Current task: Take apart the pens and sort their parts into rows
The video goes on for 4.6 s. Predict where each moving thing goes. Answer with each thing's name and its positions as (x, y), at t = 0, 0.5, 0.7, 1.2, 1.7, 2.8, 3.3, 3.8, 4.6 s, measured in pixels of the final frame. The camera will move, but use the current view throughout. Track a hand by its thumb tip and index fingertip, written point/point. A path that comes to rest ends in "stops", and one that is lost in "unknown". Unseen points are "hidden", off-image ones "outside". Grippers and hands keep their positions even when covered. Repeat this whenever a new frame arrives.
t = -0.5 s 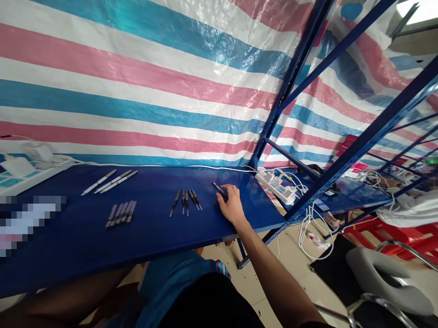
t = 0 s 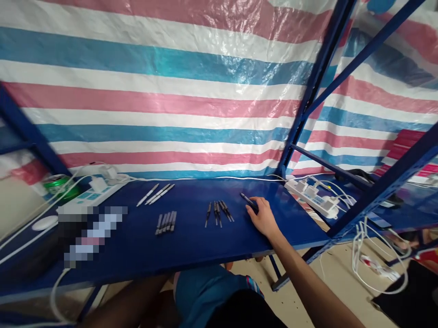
dark pen with grey barrel: (249, 201) (253, 203) (251, 203) (248, 204) (221, 190) (174, 197) stops
grey pen barrel: (173, 220) (173, 220) (176, 221) (177, 222) (183, 219) stops
right hand: (252, 206)/(252, 199) (253, 208)/(251, 206) (255, 208)/(252, 202) (252, 207)/(252, 202) (227, 194)/(226, 190) (232, 192)/(231, 190) (235, 189)/(234, 187) (235, 189)/(234, 187) (230, 193)/(231, 195)

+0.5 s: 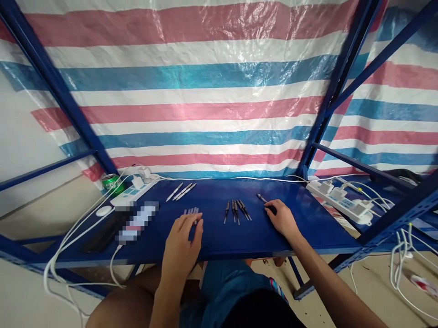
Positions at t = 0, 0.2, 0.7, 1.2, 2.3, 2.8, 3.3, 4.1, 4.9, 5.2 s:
dark pen with grey barrel: (266, 203) (265, 204) (262, 204) (235, 189) (192, 194) stops
right hand: (267, 208)/(265, 207) (268, 208)/(266, 203) (266, 207)/(265, 203) (241, 194)/(240, 190) (246, 192)/(244, 190) (249, 189)/(247, 188) (248, 189)/(247, 188) (243, 193)/(245, 195) (242, 201)/(239, 199) (242, 204)/(240, 202)

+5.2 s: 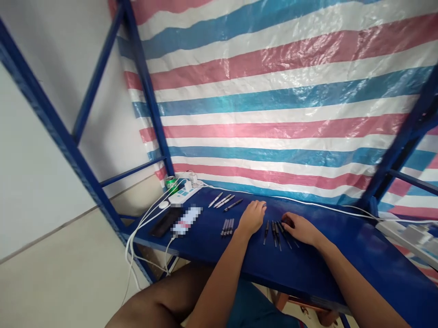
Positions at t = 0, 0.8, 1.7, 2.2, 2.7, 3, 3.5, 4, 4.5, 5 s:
black pen grip with refill: (289, 233) (287, 232) (290, 209) (283, 202) (283, 206) (284, 207) (275, 203) (281, 204) (283, 208) (283, 210)
left hand: (265, 208)/(267, 205) (263, 209)/(267, 201) (270, 209)/(271, 201) (275, 213)/(278, 212) (276, 214)/(277, 213) (277, 214)/(280, 213) (273, 212)/(276, 209) (270, 210)/(271, 207) (271, 212)/(274, 210) (273, 214)/(276, 211)
right hand: (284, 223)/(281, 221) (287, 227)/(281, 220) (287, 198)/(287, 205) (288, 182)/(291, 199) (295, 185)/(289, 196) (296, 186)/(290, 197) (277, 192)/(268, 200) (278, 206)/(277, 205) (280, 210)/(279, 210) (279, 212)/(279, 214)

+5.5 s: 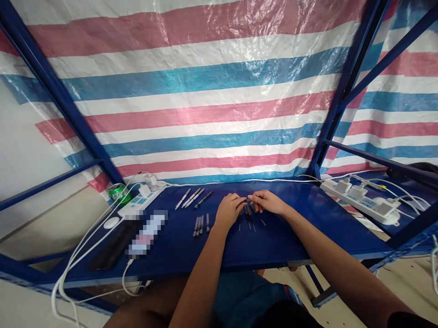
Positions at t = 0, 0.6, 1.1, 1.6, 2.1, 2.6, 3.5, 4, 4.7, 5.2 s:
grey pen barrel: (242, 201) (238, 192) (236, 190) (237, 192) (235, 191) (211, 198) (198, 200) stops
black pen grip with refill: (251, 199) (252, 193) (248, 196) (249, 199) (247, 199) (224, 191) (204, 192) stops
grey pen barrel: (208, 222) (208, 222) (208, 222) (208, 222) (208, 222) (208, 222) (208, 222) (217, 217) (229, 210) (244, 212)
black pen grip with refill: (259, 216) (259, 216) (259, 216) (259, 216) (259, 216) (259, 216) (259, 216) (260, 209) (258, 198) (262, 188)
left hand: (246, 203)/(248, 199) (238, 192)/(229, 182) (234, 189)/(227, 181) (234, 189)/(227, 181) (233, 189)/(224, 180) (205, 191)/(204, 189) (197, 201)/(196, 201) (209, 220)/(208, 222) (225, 213)/(229, 211) (246, 212)/(250, 212)
right hand: (249, 197)/(254, 205) (251, 193)/(250, 197) (245, 198)/(247, 200) (248, 191)/(243, 203) (245, 196)/(242, 203) (224, 195)/(222, 194) (242, 201)/(240, 197) (253, 208)/(252, 206) (254, 201)/(251, 200) (259, 177)/(257, 186)

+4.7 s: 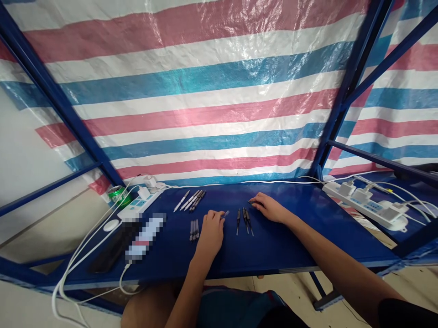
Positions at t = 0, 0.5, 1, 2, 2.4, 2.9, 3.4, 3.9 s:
grey pen barrel: (225, 215) (239, 218) (241, 219) (235, 219) (240, 217) (234, 202) stops
black pen grip with refill: (255, 203) (257, 194) (245, 195) (237, 211) (248, 211) (248, 197) stops
left hand: (221, 218)/(226, 216) (242, 219)/(247, 218) (243, 222)/(250, 222) (238, 223)/(243, 219) (245, 218)/(249, 211) (238, 204)/(242, 198) stops
right hand: (252, 206)/(248, 204) (255, 181)/(254, 191) (245, 180)/(241, 192) (240, 218)/(233, 208) (250, 211)/(254, 215) (244, 204)/(243, 203) (244, 207)/(245, 209) (243, 201)/(245, 206)

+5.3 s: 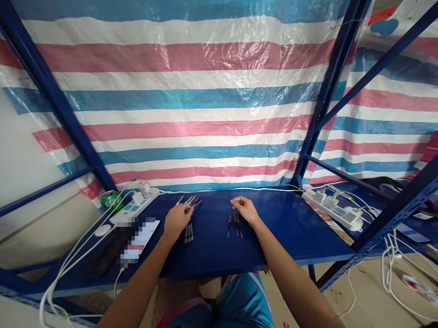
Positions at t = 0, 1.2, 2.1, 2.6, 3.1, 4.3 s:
grey pen barrel: (192, 232) (204, 225) (216, 233) (215, 233) (210, 236) (216, 241)
black pen grip with refill: (240, 225) (239, 222) (237, 213) (222, 220) (220, 227) (225, 236)
left hand: (193, 208)/(193, 210) (207, 231)/(209, 226) (216, 237)/(221, 229) (216, 237)/(221, 231) (215, 238)/(218, 235) (219, 242)/(224, 238)
right hand: (230, 200)/(232, 203) (239, 217)/(236, 218) (239, 195)/(237, 201) (224, 201)/(219, 209) (213, 227)/(213, 229) (225, 233)/(228, 239)

